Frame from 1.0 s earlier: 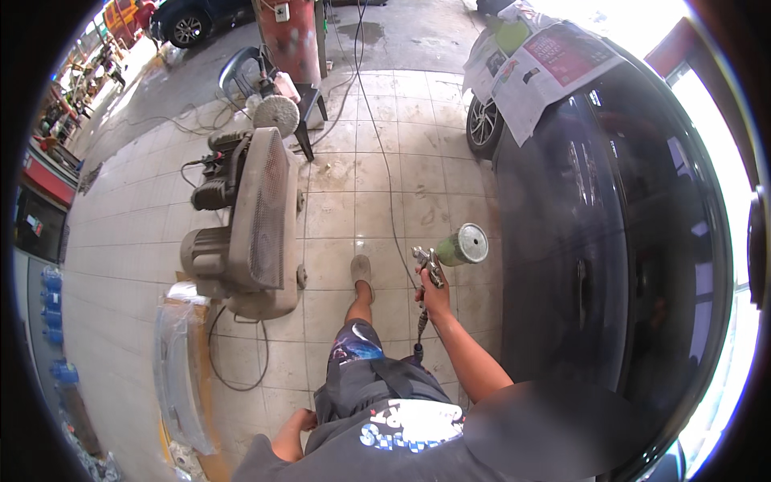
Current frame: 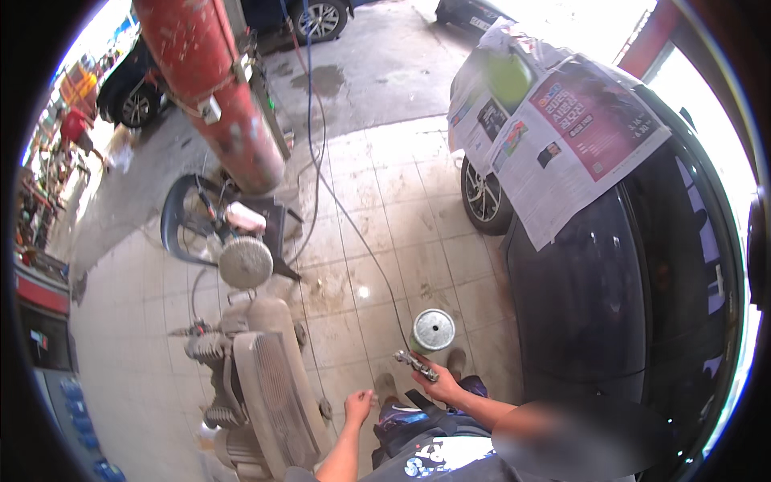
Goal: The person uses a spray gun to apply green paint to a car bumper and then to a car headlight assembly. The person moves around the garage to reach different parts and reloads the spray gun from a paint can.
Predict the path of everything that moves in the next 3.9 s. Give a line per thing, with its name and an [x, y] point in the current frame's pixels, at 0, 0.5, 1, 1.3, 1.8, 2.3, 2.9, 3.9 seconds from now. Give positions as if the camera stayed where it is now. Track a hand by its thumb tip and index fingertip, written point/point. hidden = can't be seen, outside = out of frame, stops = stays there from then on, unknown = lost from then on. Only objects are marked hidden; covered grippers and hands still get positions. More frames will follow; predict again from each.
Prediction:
spray gun with green paint cup: [424, 347] [424, 272] [439, 236] [417, 202] [390, 149] [368, 90] [359, 69] [306, 150]
reddish-brown air hose: [323, 139] [323, 139] [323, 139] [323, 139] [323, 139] [323, 139] [323, 139] [344, 130]
left hand: [369, 391]/[370, 394] [410, 280]/[404, 281] [422, 246]/[418, 248] [406, 219]/[404, 220] [377, 162]/[377, 159] [357, 102]/[357, 101] [353, 76]/[352, 79] [331, 103]/[327, 108]
right hand: [412, 375]/[413, 351] [434, 304]/[425, 287] [447, 261]/[439, 247] [424, 219]/[418, 208] [392, 148]/[391, 142] [374, 87]/[370, 86] [362, 67]/[360, 69] [310, 144]/[311, 147]

